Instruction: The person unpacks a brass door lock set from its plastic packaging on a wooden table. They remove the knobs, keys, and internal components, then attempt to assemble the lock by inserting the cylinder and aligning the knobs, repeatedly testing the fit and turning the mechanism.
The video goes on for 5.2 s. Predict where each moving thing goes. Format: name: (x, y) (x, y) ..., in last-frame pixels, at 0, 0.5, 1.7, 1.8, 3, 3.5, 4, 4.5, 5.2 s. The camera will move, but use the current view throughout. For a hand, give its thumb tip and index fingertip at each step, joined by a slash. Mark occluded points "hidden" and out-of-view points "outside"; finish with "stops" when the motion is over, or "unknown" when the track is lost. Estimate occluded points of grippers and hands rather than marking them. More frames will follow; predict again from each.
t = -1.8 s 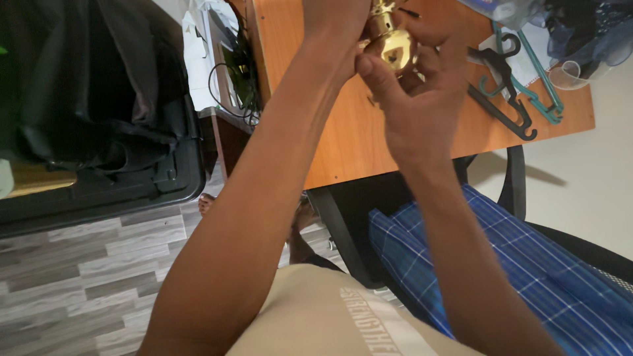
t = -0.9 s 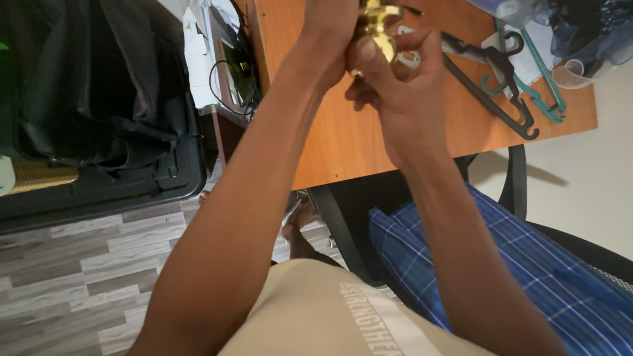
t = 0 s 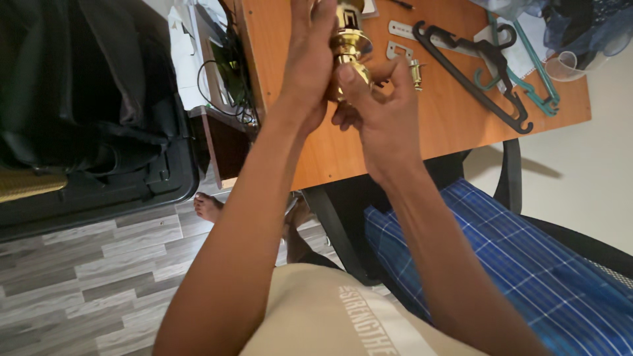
brass door knob assembly: (346, 32) (343, 30) (326, 93) (321, 93) (336, 88) (354, 82) (364, 75) (365, 84) (365, 82)
left hand: outside outside (316, 82)/(312, 63) (310, 86)/(308, 70) (300, 69)/(316, 83) (299, 50)/(341, 67) (315, 60)/(325, 98) (327, 66)/(325, 102) (346, 95)/(334, 87)
right hand: (346, 70)/(367, 79) (332, 71)/(358, 80) (320, 138)/(328, 116) (333, 134)/(336, 117) (354, 72)/(364, 46) (377, 67)/(387, 45) (382, 66)/(400, 50) stops

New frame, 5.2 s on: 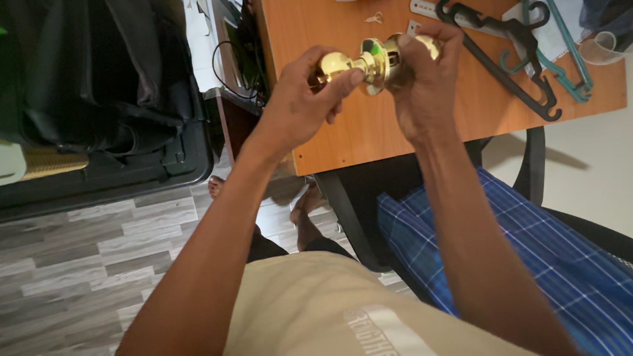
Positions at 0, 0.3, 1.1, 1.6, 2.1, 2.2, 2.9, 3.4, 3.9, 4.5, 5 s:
brass door knob assembly: (384, 63) (377, 64) (336, 68) (331, 81) (330, 82) (332, 82) (332, 83) (336, 72) (335, 74) (332, 91) (338, 95)
small metal pin key: (374, 18) (374, 18) (374, 18) (374, 18) (374, 18) (374, 18) outside (371, 17) (359, 40) (350, 52) (354, 56)
left hand: (363, 77)/(352, 69) (359, 74)/(347, 70) (303, 2)/(332, 21) (310, 15)/(337, 39) (316, 20)/(342, 44) (314, 20)/(342, 46) (317, 18)/(343, 45) (311, 14)/(340, 37) (313, 11)/(347, 38) (320, 27)/(354, 61) (326, 33)/(356, 62)
right hand: (405, 42)/(425, 29) (400, 42)/(416, 30) (356, 84)/(362, 103) (345, 86)/(332, 104) (394, 38)/(400, 35) (386, 28)/(398, 13) (382, 13)/(391, 12) (367, 96)/(368, 101) (366, 41)/(364, 38) (358, 59)/(355, 53) (362, 63)/(358, 55)

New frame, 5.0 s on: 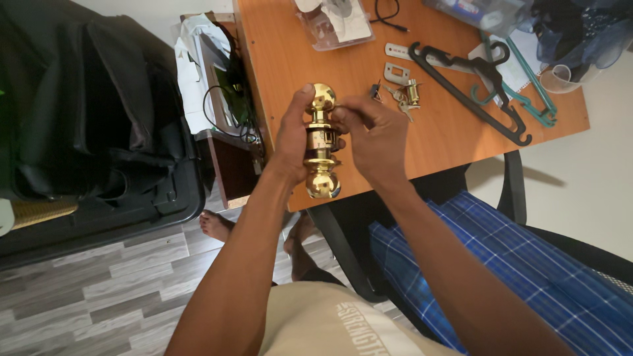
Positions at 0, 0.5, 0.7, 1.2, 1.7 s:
brass door knob assembly: (321, 139) (328, 150) (330, 152) (323, 154) (317, 149)
small metal pin key: (333, 109) (348, 119) (349, 121) (343, 124) (336, 128)
left hand: (307, 86)/(337, 108) (319, 94)/(340, 119) (325, 101)/(341, 120) (332, 101)/(336, 123) (323, 91)/(332, 117)
right hand: (342, 111)/(338, 104) (348, 124)/(346, 120) (350, 126)/(346, 126) (351, 136)/(346, 134) (341, 127)/(337, 122)

